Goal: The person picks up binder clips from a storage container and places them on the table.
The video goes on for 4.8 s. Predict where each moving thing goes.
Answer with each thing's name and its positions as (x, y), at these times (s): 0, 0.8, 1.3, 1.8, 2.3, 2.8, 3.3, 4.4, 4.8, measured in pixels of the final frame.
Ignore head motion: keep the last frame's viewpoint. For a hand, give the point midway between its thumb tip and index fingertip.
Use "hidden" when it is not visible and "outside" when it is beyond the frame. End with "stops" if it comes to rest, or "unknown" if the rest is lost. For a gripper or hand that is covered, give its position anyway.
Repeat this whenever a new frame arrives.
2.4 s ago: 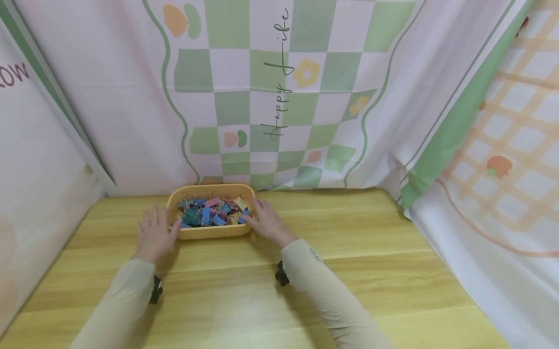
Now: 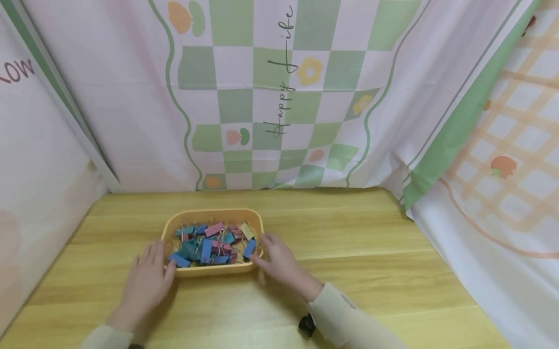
yellow binder clip: (246, 231) (248, 238) (248, 238) (248, 238) (248, 238) (247, 238) (247, 237) (272, 214) (276, 223)
right hand: (266, 244) (269, 253) (270, 251) (269, 230) (260, 225) (259, 231) (262, 228) (297, 207) (301, 215)

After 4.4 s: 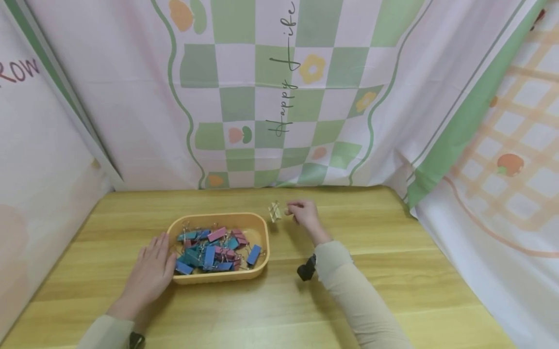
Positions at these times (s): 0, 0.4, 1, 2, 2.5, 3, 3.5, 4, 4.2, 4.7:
yellow binder clip: (274, 212) (278, 221) stops
blue binder clip: (253, 254) (253, 254) (253, 254) (253, 254) (253, 254) (253, 254) (253, 254) (251, 259) (248, 258) (247, 244)
right hand: (300, 206) (303, 214) (305, 220) (302, 201) (275, 206) (261, 230) (257, 244) (260, 249) (260, 249) (261, 236)

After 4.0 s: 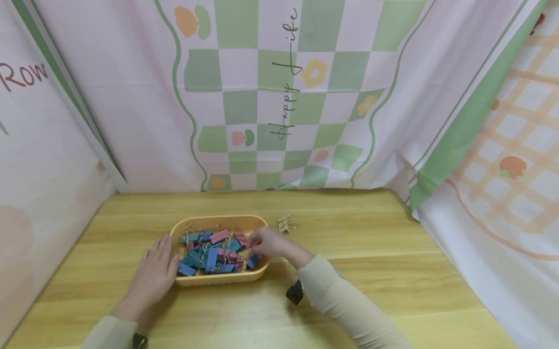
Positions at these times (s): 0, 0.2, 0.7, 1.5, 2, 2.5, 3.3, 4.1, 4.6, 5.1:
blue binder clip: (253, 261) (250, 260) (249, 245) (268, 225) (286, 212) (300, 214) (304, 222) stops
right hand: (262, 251) (262, 251) (263, 238) (284, 210) (307, 202) (324, 207) (327, 218) (331, 217) (330, 199) (301, 195)

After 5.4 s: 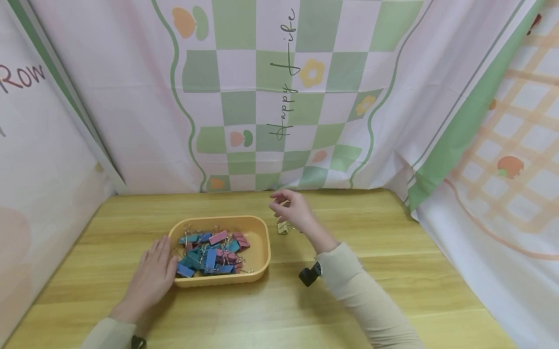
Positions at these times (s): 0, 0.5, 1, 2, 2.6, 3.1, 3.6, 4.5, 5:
pink binder clip: (241, 240) (241, 240) (241, 240) hidden hidden hidden (256, 229) (266, 222) (258, 225)
teal binder clip: (233, 246) (233, 246) (233, 246) (233, 246) (235, 246) (237, 244) (240, 240) (248, 235) (237, 236)
right hand: (281, 201) (255, 217) (245, 231) (242, 241) (247, 235) (254, 226) (259, 218) (269, 212) (257, 221)

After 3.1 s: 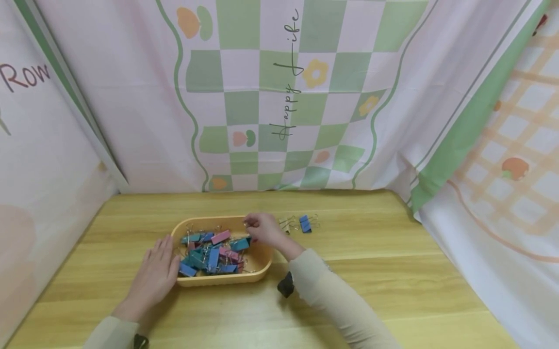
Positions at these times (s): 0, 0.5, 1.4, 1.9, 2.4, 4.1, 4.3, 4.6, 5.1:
pink binder clip: hidden (258, 229) (268, 223) (260, 225) (261, 223) (327, 208) (327, 212) (327, 219) (327, 221)
teal binder clip: (239, 244) (242, 240) (250, 235) (239, 236) stops
right hand: (256, 226) (261, 218) (271, 212) (260, 221) (272, 209) (350, 202) (352, 207) (351, 212) (352, 214)

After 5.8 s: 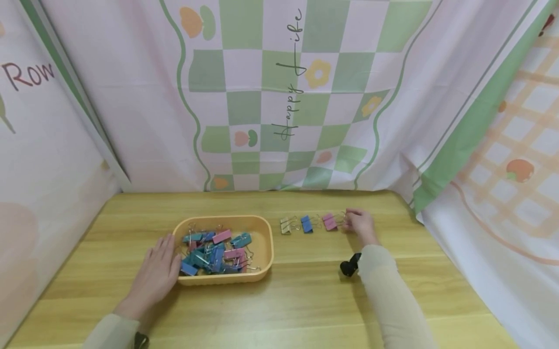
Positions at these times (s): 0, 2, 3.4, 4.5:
teal binder clip: (242, 239) (242, 239) (239, 242) (254, 223)
right hand: (359, 211) (261, 218) (254, 236) (272, 210)

